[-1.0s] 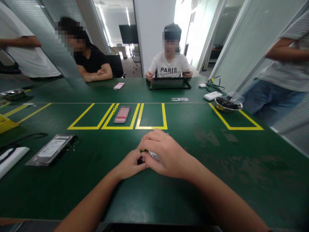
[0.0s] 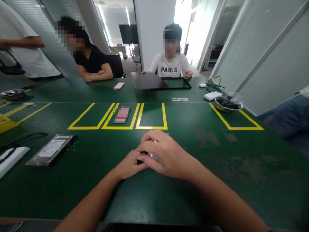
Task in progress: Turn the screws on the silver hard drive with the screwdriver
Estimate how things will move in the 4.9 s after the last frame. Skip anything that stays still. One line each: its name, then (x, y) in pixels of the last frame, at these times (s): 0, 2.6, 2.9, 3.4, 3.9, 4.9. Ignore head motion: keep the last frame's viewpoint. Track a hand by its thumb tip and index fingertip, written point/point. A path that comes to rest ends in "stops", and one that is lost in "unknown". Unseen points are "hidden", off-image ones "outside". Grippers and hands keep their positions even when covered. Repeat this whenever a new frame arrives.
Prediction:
left hand: (148, 162)/(152, 155) (149, 164)/(149, 162) (148, 164)/(149, 160) (148, 164)/(150, 158) (148, 163)/(150, 158) unknown

